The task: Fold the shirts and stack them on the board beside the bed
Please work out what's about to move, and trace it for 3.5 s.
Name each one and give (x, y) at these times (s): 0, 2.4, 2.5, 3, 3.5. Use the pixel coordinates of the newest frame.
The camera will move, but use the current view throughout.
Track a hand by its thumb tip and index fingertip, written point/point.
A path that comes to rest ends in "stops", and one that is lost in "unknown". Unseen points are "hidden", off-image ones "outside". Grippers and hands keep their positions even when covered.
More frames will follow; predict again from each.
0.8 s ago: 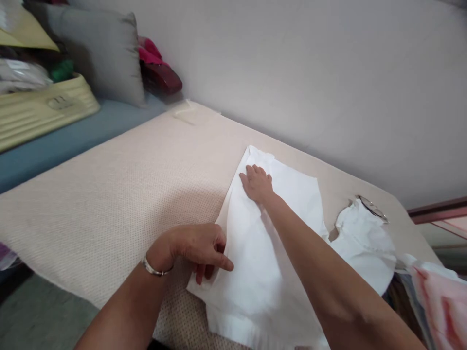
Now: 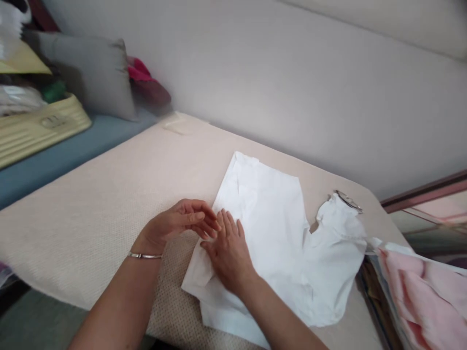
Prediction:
white shirt: (271, 243) (268, 232) (266, 235) (260, 235) (264, 241)
left hand: (207, 215)/(217, 218) (283, 172)/(275, 165) (282, 175)/(275, 167) (339, 258)/(343, 247) (271, 167)/(266, 167)
right hand: (203, 244)/(212, 217) (268, 306)/(261, 283) (268, 309)/(262, 283) (261, 298)/(252, 287) (275, 313)/(268, 286)

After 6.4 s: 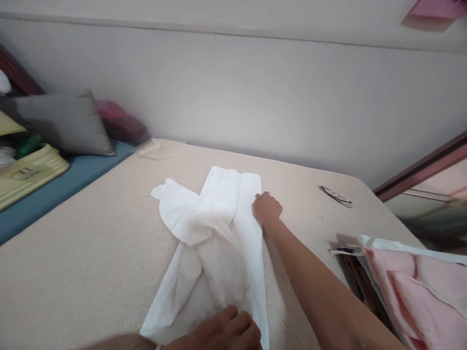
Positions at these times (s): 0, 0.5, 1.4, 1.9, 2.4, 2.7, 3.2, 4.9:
white shirt: (217, 253) (216, 252) (218, 256) (211, 257) (213, 264) (207, 261) (221, 258) (219, 254)
left hand: (261, 344)/(249, 348) outside (266, 348)/(256, 310) unknown
right hand: (258, 195)/(262, 199) (262, 189)/(264, 189) (239, 205)/(246, 196) (169, 199)/(183, 196) (177, 193)/(180, 194) (201, 159)/(202, 164) (235, 180)/(238, 185) unknown

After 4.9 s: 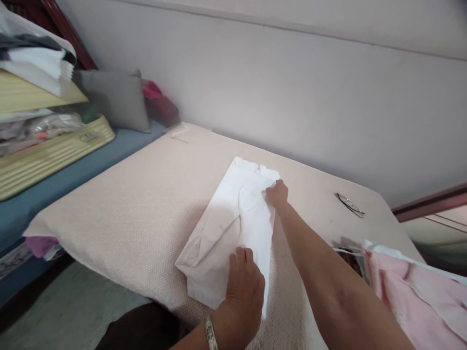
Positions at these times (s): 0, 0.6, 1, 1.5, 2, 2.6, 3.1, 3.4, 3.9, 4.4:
white shirt: (235, 228) (233, 229) (233, 228) (234, 226) (243, 230) (242, 229) (242, 227) (246, 230) (245, 228) (246, 232)
left hand: (253, 280)/(253, 267) (257, 284)/(252, 263) (257, 290)/(254, 267) (235, 251)/(237, 251) (236, 211)/(235, 210) (244, 211)/(240, 217) (240, 209)/(239, 214) (244, 208)/(244, 206) (227, 178)/(226, 176) (245, 200)/(241, 192)

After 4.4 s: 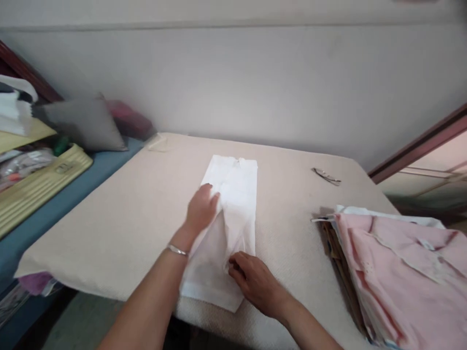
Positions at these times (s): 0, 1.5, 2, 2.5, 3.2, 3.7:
left hand: (218, 194)/(216, 188) (171, 254)/(179, 244) (169, 268)/(182, 252) (173, 260)/(181, 255) (228, 259)/(221, 265) (221, 264)/(217, 264)
right hand: (235, 268)/(233, 268) (255, 278)/(239, 261) (256, 291)/(242, 275) (255, 292)/(237, 275) (243, 285)/(249, 279) (250, 290)/(248, 283)

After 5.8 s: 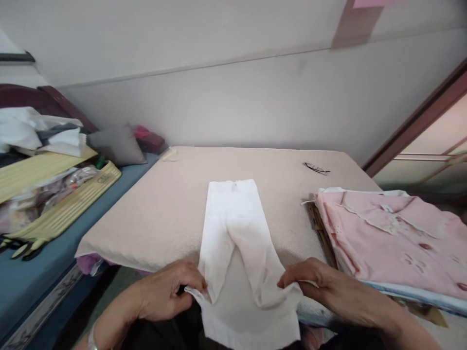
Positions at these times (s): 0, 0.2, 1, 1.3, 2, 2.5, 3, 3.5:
white shirt: (239, 255) (239, 221) (235, 210) (235, 209) (234, 209) (234, 207) (309, 222) (411, 231)
left hand: (186, 291)/(201, 288) (205, 213)/(206, 212) (216, 197)/(217, 195) (212, 198)/(213, 198) (219, 203)/(216, 198) (218, 207)/(217, 208) (295, 215)/(283, 198) (388, 228)/(371, 212)
right hand: (295, 280)/(281, 280) (276, 224)/(271, 230) (252, 191)/(251, 194) (256, 193)/(257, 197) (246, 208)/(251, 198) (257, 210)/(259, 213) (373, 223)/(370, 220) outside

